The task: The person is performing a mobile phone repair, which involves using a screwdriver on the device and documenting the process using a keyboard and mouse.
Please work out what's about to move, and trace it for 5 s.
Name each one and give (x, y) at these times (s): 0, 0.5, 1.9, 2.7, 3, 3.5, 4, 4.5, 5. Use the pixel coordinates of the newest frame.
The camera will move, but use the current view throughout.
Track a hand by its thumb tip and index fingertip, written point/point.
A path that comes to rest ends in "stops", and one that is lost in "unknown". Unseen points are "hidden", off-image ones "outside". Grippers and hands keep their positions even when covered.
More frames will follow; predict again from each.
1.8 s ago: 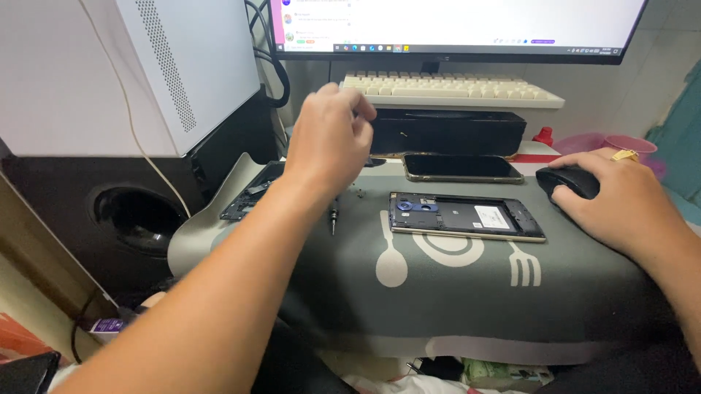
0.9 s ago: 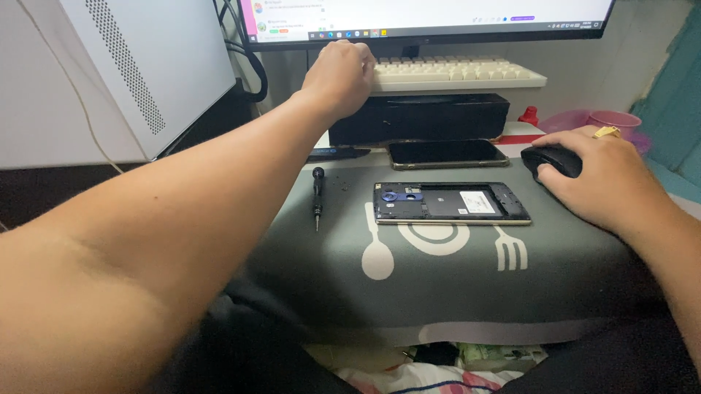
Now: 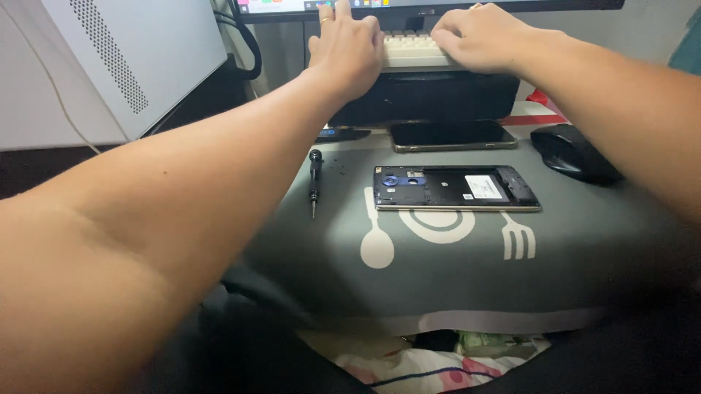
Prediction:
left hand: (379, 29)/(370, 41) (381, 27)/(365, 23) (402, 32)/(395, 28) (393, 27)/(381, 22) (402, 25)/(390, 29) (385, 25)/(364, 23) (384, 29)/(366, 22) (399, 27)/(365, 29) (401, 27)/(380, 35)
right hand: (441, 32)/(438, 36) (439, 36)/(439, 33) (441, 27)/(434, 32) (432, 32)/(420, 37) (432, 31)/(427, 37) (443, 33)/(446, 31) stops

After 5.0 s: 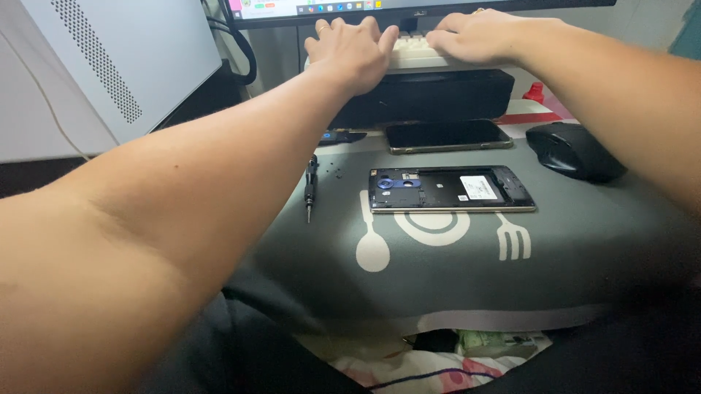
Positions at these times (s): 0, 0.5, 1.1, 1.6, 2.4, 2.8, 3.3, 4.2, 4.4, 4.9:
black precision screwdriver: (310, 183) (310, 183) (310, 183) (309, 122) (345, 109) (350, 109) (348, 107) (347, 110) (344, 113) (330, 98)
left hand: (393, 27)/(373, 35) (387, 27)/(368, 18) (318, 154)/(309, 152) (318, 109)/(313, 122) (356, 122)/(350, 57) (370, 114)/(366, 50) (363, 119)/(364, 49) (368, 119)/(363, 50) (371, 126)/(359, 50) (359, 114)/(312, 29)
right hand: (432, 36)/(437, 28) (428, 38)/(427, 35) (464, 35)/(467, 41) (403, 205)/(402, 166) (401, 207)/(396, 171) (527, 118)/(536, 112) (555, 150)/(548, 125) (559, 153)/(545, 131) (560, 153)/(545, 130) (555, 152)/(539, 125)

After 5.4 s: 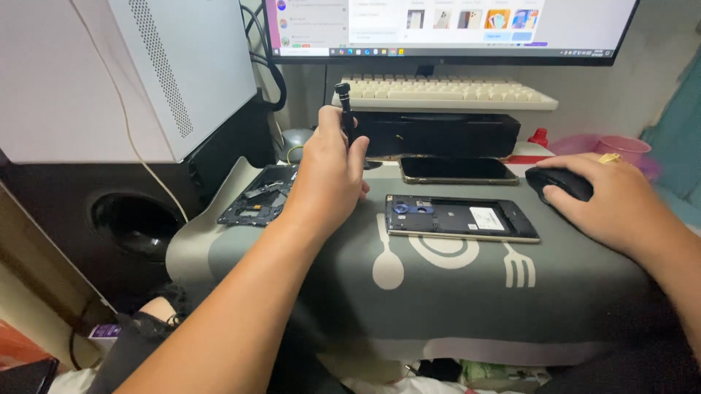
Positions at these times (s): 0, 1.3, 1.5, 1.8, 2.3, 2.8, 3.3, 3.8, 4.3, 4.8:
black precision screwdriver: (349, 126) (341, 121) (340, 121) (341, 121) (340, 121) (339, 119) (338, 120) (335, 119) (314, 127) (324, 139)
black computer mouse: (566, 186) (561, 188) (561, 188) (562, 187) (570, 187) (569, 187) (571, 187) (566, 186) (572, 200) (572, 200)
left hand: (362, 138)/(352, 134) (355, 130)/(348, 125) (354, 131)/(349, 126) (354, 133)/(350, 127) (354, 130)/(347, 125) (353, 128)/(345, 124) (353, 130)/(345, 124) (350, 131)/(342, 118) (327, 142)/(300, 87) (334, 151)/(312, 99)
right hand: (549, 192)/(537, 168) (550, 191)/(538, 167) (547, 192)/(537, 169) (548, 192)/(539, 170) (560, 195)/(549, 173) (562, 195)/(548, 173) (564, 195)/(547, 175) (559, 193)/(543, 171) (413, 222)/(411, 193) (412, 211)/(411, 190)

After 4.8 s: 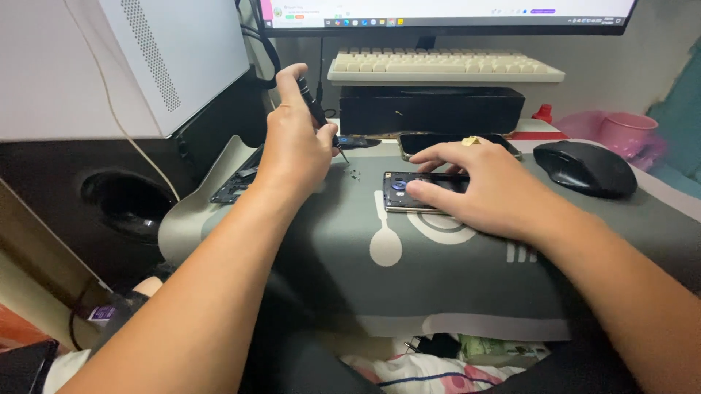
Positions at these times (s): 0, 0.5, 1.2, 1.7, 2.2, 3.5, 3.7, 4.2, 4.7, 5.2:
black precision screwdriver: (319, 114) (338, 137) (316, 100) (335, 104) (343, 106) (317, 109) (357, 122) (373, 124) (385, 115) (362, 108)
opened phone with blue camera and white label: (453, 189) (453, 194) (458, 206) (458, 197) (459, 198) (454, 188) (452, 188) stops
left hand: (330, 127)/(305, 71) (330, 119)/(305, 51) (324, 104)/(287, 40) (346, 110)/(319, 53) (358, 114)/(328, 61) (336, 112)/(304, 73) (376, 115)/(337, 88) (390, 121)/(352, 85) (399, 119)/(370, 68) (375, 111)/(354, 59)
right hand: (412, 188)/(410, 168) (413, 198)/(428, 173) (467, 189)/(490, 169) (421, 214)/(411, 185) (417, 216)/(407, 182) (410, 185)/(410, 166) (411, 182)/(408, 169) (415, 178)/(421, 186) (418, 178)/(422, 183) (398, 202)/(398, 182)

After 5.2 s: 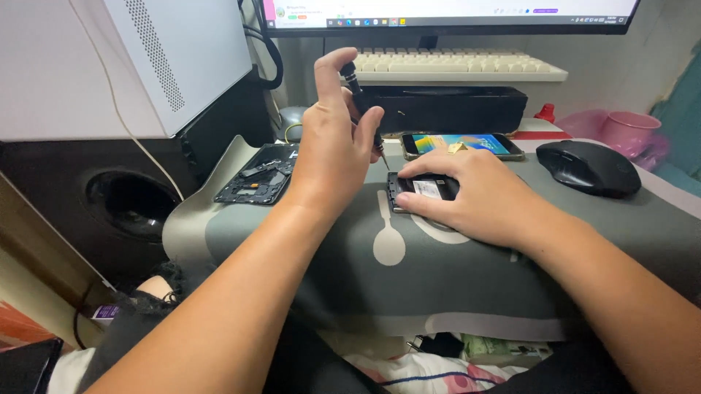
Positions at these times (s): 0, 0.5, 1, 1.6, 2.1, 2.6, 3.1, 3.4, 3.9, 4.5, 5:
black precision screwdriver: (364, 108) (375, 112) (384, 112) (384, 114) (388, 114) stops
opened phone with blue camera and white label: (450, 192) (450, 192) (465, 193) stops
black computer mouse: (588, 169) (588, 169) (588, 169) (566, 160) (568, 161) (574, 160) (567, 161) stops
left hand: (376, 111)/(355, 59) (384, 120)/(375, 70) (377, 105)/(393, 67) (393, 105)/(392, 72) (396, 109)/(397, 69) (395, 106)/(394, 68) (399, 110)/(402, 71) (394, 110)/(397, 71) (397, 105)/(393, 71) (396, 113)/(396, 70) (396, 115)/(399, 72)
right hand: (399, 202)/(399, 182) (400, 201)/(400, 181) (526, 141)/(533, 141) (559, 167)/(550, 144) (561, 170)/(548, 148) (564, 166)/(553, 147) (555, 167)/(546, 145) (551, 167)/(546, 145) (563, 172)/(548, 147) (562, 170)/(547, 147) (550, 169)/(544, 145)

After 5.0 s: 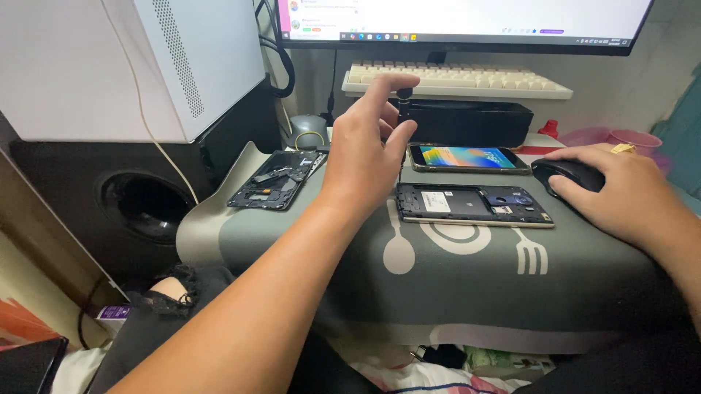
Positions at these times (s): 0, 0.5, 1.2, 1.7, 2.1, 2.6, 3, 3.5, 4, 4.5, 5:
black precision screwdriver: (403, 125) (401, 125) (335, 113) (331, 117) (329, 125) stops
black computer mouse: (574, 177) (573, 176) (608, 185) (608, 185) (575, 175) stops
left hand: (409, 127)/(414, 86) (405, 130)/(411, 84) (338, 113)/(327, 70) (332, 113)/(319, 75) (333, 114)/(325, 84) stops
right hand: (555, 183)/(549, 160) (554, 183)/(548, 158) (474, 163)/(468, 155) (481, 159)/(477, 160) (556, 182)/(553, 156) (566, 185)/(557, 163) (568, 184)/(557, 163) (569, 183)/(555, 163) (570, 182)/(557, 161) (569, 183)/(554, 161) (568, 185)/(552, 165)

